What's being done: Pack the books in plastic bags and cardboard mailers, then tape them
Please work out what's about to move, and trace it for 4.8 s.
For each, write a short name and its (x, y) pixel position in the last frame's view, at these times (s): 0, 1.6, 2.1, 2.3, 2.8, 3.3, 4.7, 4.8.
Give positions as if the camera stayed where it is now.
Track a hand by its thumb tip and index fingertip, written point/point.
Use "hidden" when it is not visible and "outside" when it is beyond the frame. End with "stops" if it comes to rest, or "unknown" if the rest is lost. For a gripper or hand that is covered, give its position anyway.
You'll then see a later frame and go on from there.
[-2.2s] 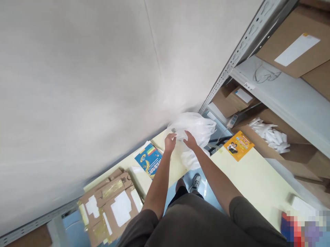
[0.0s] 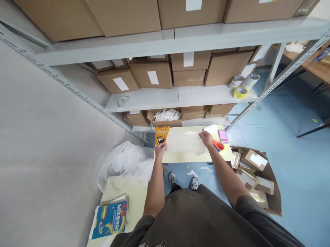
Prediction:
translucent plastic bag: (184, 143) (170, 153) (170, 153) (170, 153) (170, 153) hidden hidden hidden
translucent plastic bag: hidden (145, 171) (146, 175) (140, 172) (161, 154) (186, 149) (184, 153) (187, 152)
left hand: (167, 143)/(167, 145) (134, 171)/(131, 169) (140, 181)/(142, 183) (134, 181)/(136, 183) (142, 159)/(143, 158) (168, 146)/(168, 146) (166, 153)/(163, 153) (173, 152)/(172, 153)
right hand: (198, 133)/(200, 135) (145, 151)/(143, 147) (151, 165)/(151, 164) (149, 163)/(148, 162) (177, 144)/(177, 145) unknown

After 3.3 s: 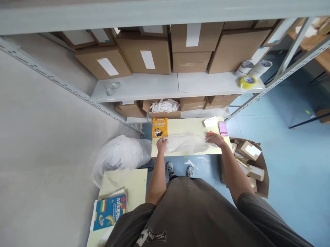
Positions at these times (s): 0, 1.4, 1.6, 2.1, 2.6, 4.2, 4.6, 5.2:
orange book: (160, 128) (160, 128) (160, 128) (160, 128) (160, 128) (153, 128) (156, 127) (173, 145)
left hand: (166, 140)/(167, 140) (164, 147)/(161, 146) (172, 146)/(170, 146) (173, 144)/(172, 145) (164, 140)/(164, 141) (148, 133)/(147, 131) (149, 135)/(149, 132) (165, 150)/(163, 147)

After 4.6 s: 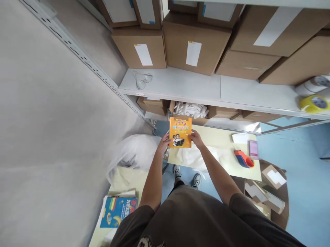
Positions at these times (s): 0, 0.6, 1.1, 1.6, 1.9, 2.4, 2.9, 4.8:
orange book: (180, 132) (193, 154) (192, 153) (187, 147) (193, 146) (202, 149) (202, 151) (181, 132)
translucent plastic bag: (200, 158) (200, 158) (210, 156) (204, 152) (204, 153) (203, 151) (201, 152) (180, 134)
left hand: (172, 140)/(171, 136) (183, 158)/(182, 154) (186, 154)/(184, 153) (180, 149)/(181, 144) (190, 153)/(193, 149) (199, 154)/(195, 148) (198, 158)/(194, 151) (173, 136)/(173, 132)
right hand: (188, 135)/(188, 130) (202, 157)/(202, 153) (195, 160)/(195, 153) unknown

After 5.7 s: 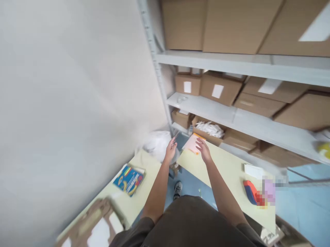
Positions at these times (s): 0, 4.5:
left hand: (176, 143)/(175, 138) outside
right hand: (200, 142)/(198, 137) (119, 226)/(122, 217)

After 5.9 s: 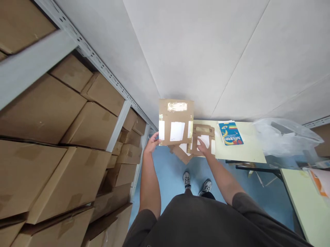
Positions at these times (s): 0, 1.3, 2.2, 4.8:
cardboard mailer box with white labels: (176, 123) (309, 137) outside outside
left hand: (161, 140)/(160, 132) (262, 144)/(264, 125) outside outside
right hand: (193, 145)/(194, 137) outside outside unknown

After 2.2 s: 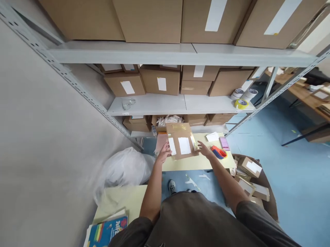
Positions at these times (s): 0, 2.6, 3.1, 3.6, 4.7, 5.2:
cardboard mailer box with white labels: (182, 141) (193, 147) (192, 148) (192, 151) (191, 150) hidden
red and blue tape dispenser: (219, 152) (219, 152) (219, 152) (219, 152) (214, 149) (211, 151)
left hand: (172, 151)/(169, 141) (186, 152)/(184, 147) (185, 148)/(178, 139) (184, 147)/(182, 144) (184, 145)/(181, 142) unknown

